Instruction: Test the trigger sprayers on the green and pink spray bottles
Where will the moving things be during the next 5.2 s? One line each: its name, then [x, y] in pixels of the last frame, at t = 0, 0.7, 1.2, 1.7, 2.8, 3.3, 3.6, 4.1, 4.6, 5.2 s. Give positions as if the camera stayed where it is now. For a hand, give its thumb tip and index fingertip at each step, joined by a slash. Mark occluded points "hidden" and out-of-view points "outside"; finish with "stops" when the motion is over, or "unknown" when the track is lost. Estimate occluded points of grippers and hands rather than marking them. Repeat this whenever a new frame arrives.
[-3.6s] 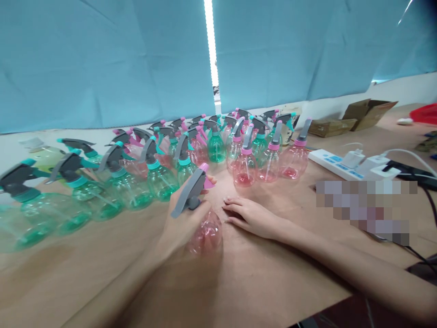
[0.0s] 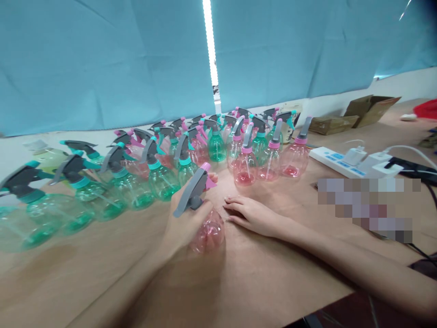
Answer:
pink spray bottle with grey trigger: [206, 221] [206, 221] [206, 221] [208, 220] [217, 173] [215, 166] [214, 165] stops
pink spray bottle with grey trigger: [244, 161] [244, 161] [244, 161] [244, 161] [244, 161] [244, 161] [244, 161] [244, 161] [247, 160] [241, 197]
left hand: [208, 202]/[215, 180] [209, 201]/[211, 181] [208, 200]/[208, 185] [206, 200]/[211, 187] [228, 158]/[221, 148] [209, 222]/[210, 201] [208, 224]/[212, 205] [221, 202]/[224, 191] [226, 195]/[228, 186] [242, 183]/[228, 159]
right hand: [227, 219]/[221, 210] [227, 219]/[222, 210] [227, 219]/[222, 210] [227, 219]/[222, 211] [211, 183]/[216, 167] [212, 177]/[214, 160] [212, 180]/[213, 152] [246, 164]/[249, 153] [237, 166]/[248, 152] [222, 214]/[235, 184]

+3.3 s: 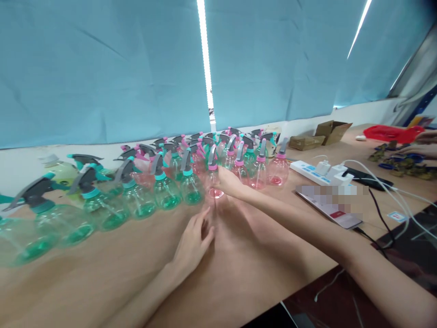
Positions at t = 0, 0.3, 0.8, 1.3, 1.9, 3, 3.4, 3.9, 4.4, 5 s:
pink spray bottle with grey trigger: [238, 169] [238, 169] [238, 169] [241, 171] [239, 199] [210, 219] [211, 215] stops
left hand: [211, 226]/[211, 207] [210, 227]/[213, 211] [221, 208]/[223, 198] [225, 202]/[225, 194] [239, 189]/[227, 170] [213, 200]/[217, 192] [215, 201]/[221, 189] [215, 202]/[217, 195] [212, 202]/[216, 202] [214, 200]/[215, 199]
right hand: [211, 186]/[213, 172] [211, 189]/[212, 165] [241, 175]/[242, 165] [233, 176]/[241, 165] [223, 216]/[233, 191] [229, 210]/[224, 211] [219, 215]/[213, 214] stops

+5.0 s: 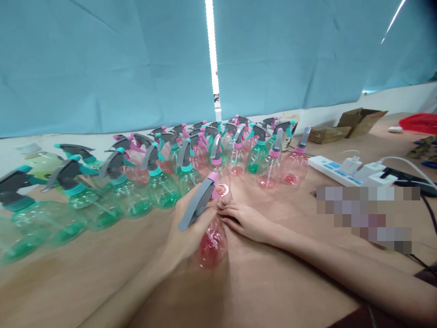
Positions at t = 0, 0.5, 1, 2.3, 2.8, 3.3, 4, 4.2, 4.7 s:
left hand: [215, 205]/[216, 204] [215, 206]/[218, 196] [215, 212]/[219, 205] stops

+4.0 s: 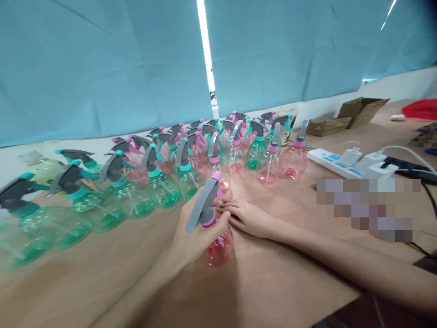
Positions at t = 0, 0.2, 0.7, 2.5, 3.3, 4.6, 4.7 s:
left hand: [224, 212]/[224, 192] [218, 212]/[219, 184] [215, 212]/[218, 190] unknown

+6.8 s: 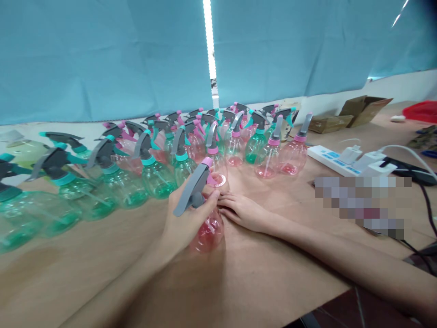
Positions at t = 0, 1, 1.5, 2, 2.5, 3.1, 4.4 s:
left hand: [216, 191]/[214, 187] [214, 192]/[210, 192] [210, 196]/[212, 187] [209, 193]/[206, 193] [208, 193]/[207, 194] [209, 194]/[211, 185] [219, 196]/[210, 175]

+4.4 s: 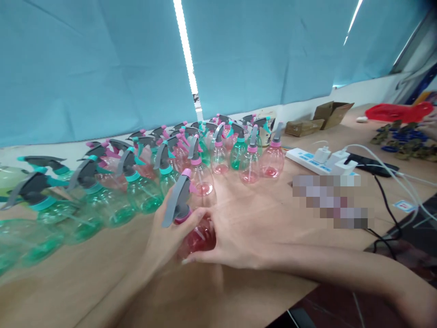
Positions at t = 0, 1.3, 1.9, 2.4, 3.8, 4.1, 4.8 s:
pink spray bottle with grey trigger: [193, 228] [225, 168] stops
pink spray bottle with grey trigger: [251, 160] [251, 160] [251, 160] [251, 160] [211, 218] [183, 232] [183, 236]
left hand: [201, 206]/[193, 186] [217, 229]/[216, 213] [217, 230]/[216, 213] [215, 227]/[215, 212] [209, 210]/[199, 182] [194, 203]/[190, 183] [188, 210]/[194, 194]

